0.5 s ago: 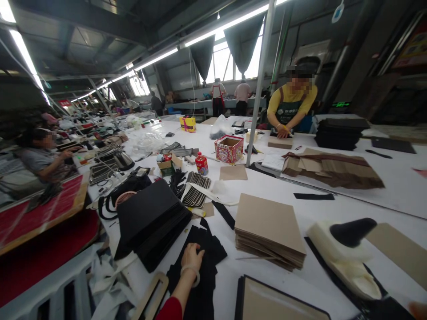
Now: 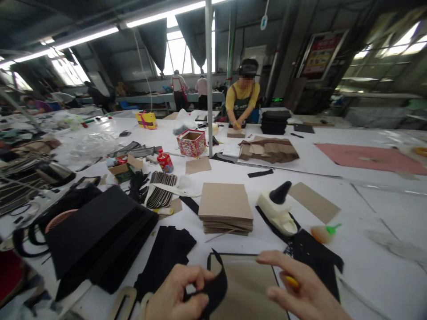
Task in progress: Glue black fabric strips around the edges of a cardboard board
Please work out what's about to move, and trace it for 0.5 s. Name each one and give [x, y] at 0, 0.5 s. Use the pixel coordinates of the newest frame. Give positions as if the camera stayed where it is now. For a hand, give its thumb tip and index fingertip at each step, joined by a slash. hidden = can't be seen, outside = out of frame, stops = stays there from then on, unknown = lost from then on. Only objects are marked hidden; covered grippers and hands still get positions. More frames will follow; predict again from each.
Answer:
yellow-handled glue brush: [291, 282] [304, 293]
black fabric strip: [213, 286] [250, 296]
right hand: [275, 296]/[267, 270] [288, 297]/[292, 296]

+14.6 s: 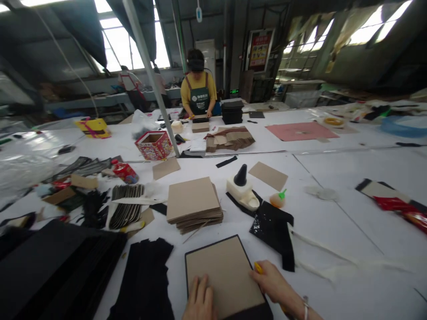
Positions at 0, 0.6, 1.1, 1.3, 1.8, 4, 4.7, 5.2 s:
yellow-handled glue brush: [259, 268] [257, 264] [261, 216] [237, 225] [188, 254] [195, 265] [190, 268] [200, 266]
black fabric strip: hidden hidden hidden hidden hidden [146, 289] [160, 299] [170, 298]
brown cardboard board: [222, 276] [214, 278] stops
left hand: [219, 311]/[216, 286] [233, 306]/[224, 280] [229, 298]/[225, 278] [227, 294]/[224, 278] [227, 289]/[224, 271] [141, 288]/[144, 293] [166, 313]/[169, 307] [168, 307]/[175, 303]
right hand: [253, 274]/[257, 280] [250, 268]/[259, 273] [247, 212]/[255, 218] [232, 217]/[243, 234] [188, 253]/[188, 257] [187, 284]/[185, 271] [173, 288]/[180, 295] [183, 286]/[189, 293]

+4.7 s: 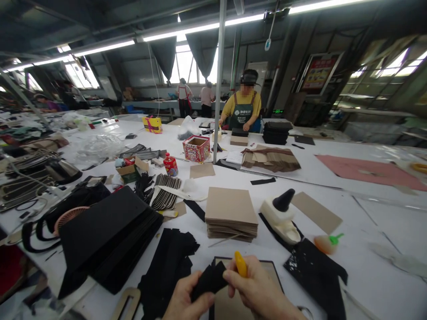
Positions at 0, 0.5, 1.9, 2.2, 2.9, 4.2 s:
yellow-handled glue brush: [241, 266] [253, 268] [296, 292] [284, 302] [281, 264] [275, 263]
black fabric strip: [209, 281] [220, 283] [251, 304] [258, 299] [247, 267] [243, 266]
left hand: [214, 297]/[212, 294] [219, 290]/[219, 293] [170, 271]/[174, 253] unknown
right hand: [224, 276]/[230, 286] [237, 278]/[241, 287] [280, 292]/[281, 291] [272, 308]/[273, 306] [272, 264]/[278, 271] [271, 263]/[274, 269]

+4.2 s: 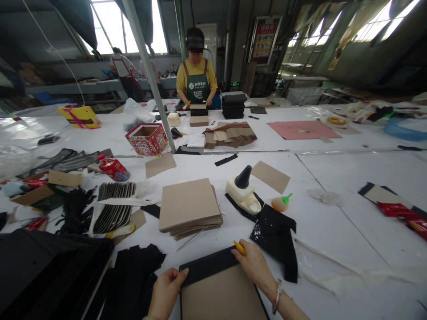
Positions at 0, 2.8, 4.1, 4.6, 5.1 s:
yellow-handled glue brush: [240, 248] [264, 290] [269, 205] [264, 220] [232, 192]
black square sheet: hidden [223, 297] [223, 255] [223, 255] hidden
left hand: [187, 266]/[179, 285] [185, 290]/[179, 305] unknown
right hand: [236, 249]/[239, 255] [251, 293]/[256, 303] [269, 200]/[267, 206] [264, 221]/[259, 219] [229, 183]/[224, 187]

